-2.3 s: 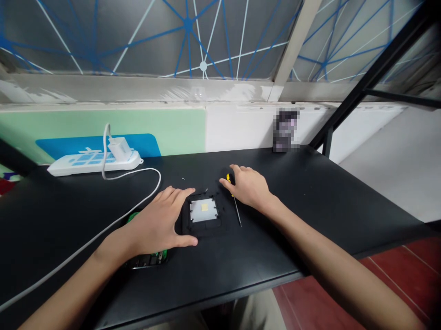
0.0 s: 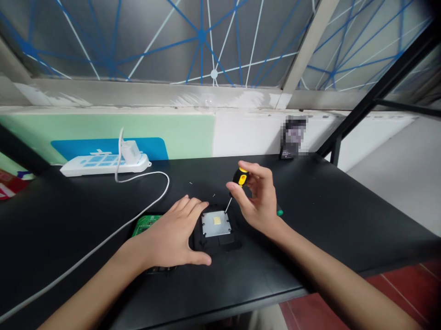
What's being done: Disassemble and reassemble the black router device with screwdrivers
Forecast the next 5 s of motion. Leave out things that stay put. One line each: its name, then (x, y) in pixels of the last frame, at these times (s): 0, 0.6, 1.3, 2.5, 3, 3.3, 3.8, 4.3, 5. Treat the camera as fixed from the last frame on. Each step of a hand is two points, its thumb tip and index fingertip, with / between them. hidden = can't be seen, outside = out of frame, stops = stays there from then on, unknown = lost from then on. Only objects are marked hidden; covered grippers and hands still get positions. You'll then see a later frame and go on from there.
right hand: (231, 185)/(240, 165) (234, 182)/(241, 168) (234, 183)/(239, 167) (236, 187)/(241, 169) (232, 190)/(242, 167) (240, 182)/(243, 168) (244, 186)/(241, 171) (241, 182)/(241, 167) (235, 186)/(239, 170)

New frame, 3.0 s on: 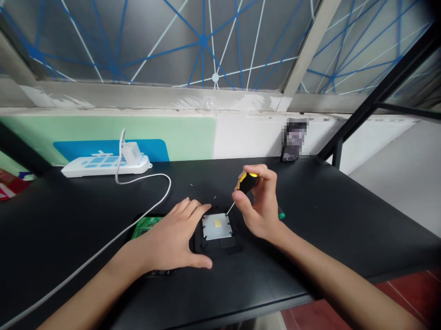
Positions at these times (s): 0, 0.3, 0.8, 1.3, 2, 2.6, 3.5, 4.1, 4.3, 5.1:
right hand: (233, 192)/(243, 169) (241, 183)/(244, 169) (245, 187)/(242, 173) (242, 184)/(242, 168) (236, 188)/(240, 171) (236, 191)/(241, 171) (237, 185)/(243, 172) (241, 185)/(244, 169) (236, 186)/(243, 171) (241, 183)/(244, 165)

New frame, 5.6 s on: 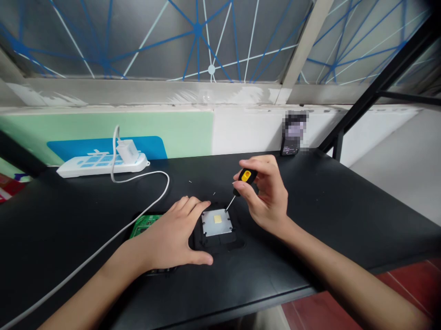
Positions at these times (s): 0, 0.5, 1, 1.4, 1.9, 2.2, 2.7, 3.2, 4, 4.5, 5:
yellow and black screwdriver: (239, 186) (240, 187) (240, 187) (240, 187) (242, 185) (241, 187) (241, 186) (241, 185) (243, 174) (233, 178) (233, 179)
right hand: (234, 184)/(240, 164) (248, 182)/(245, 165) (238, 182)/(242, 165) (243, 183)/(243, 165) (250, 179)/(247, 160) (238, 182)/(243, 165) (244, 181)/(245, 161) (254, 179)/(246, 157) (249, 166)/(259, 148) (237, 171)/(245, 158) (238, 171)/(246, 159)

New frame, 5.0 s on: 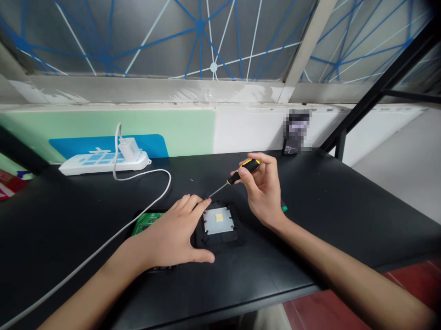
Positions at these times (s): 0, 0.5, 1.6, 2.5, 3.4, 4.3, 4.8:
yellow and black screwdriver: (235, 177) (237, 175) (239, 175) (236, 178) (247, 177) (244, 191) (245, 191)
right hand: (240, 170)/(248, 157) (244, 167)/(253, 156) (246, 167)/(255, 156) (242, 171)/(251, 158) (250, 170)/(266, 146) (240, 187)/(250, 162) (240, 187)/(250, 163)

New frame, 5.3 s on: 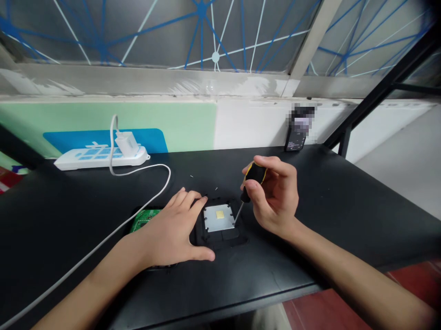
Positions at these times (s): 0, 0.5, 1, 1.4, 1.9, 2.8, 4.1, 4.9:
yellow and black screwdriver: (249, 190) (250, 193) (250, 197) (250, 198) (248, 197) (249, 198) (251, 197) (252, 199)
right hand: (245, 184)/(257, 159) (253, 188)/(259, 166) (248, 192)/(261, 175) (244, 194)/(261, 172) (244, 191)/(254, 170) (245, 190)/(252, 173) (262, 193)/(255, 175) (270, 187)/(257, 171)

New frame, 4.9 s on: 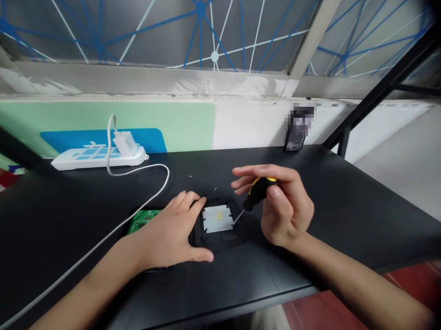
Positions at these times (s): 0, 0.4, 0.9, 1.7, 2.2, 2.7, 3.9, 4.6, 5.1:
right hand: (269, 188)/(256, 172) (251, 201)/(250, 178) (271, 192)/(258, 178) (260, 191)/(259, 177) (244, 204)/(252, 184) (263, 195)/(258, 178) (266, 194)/(260, 175) (263, 193)/(259, 173) (244, 198)/(255, 179)

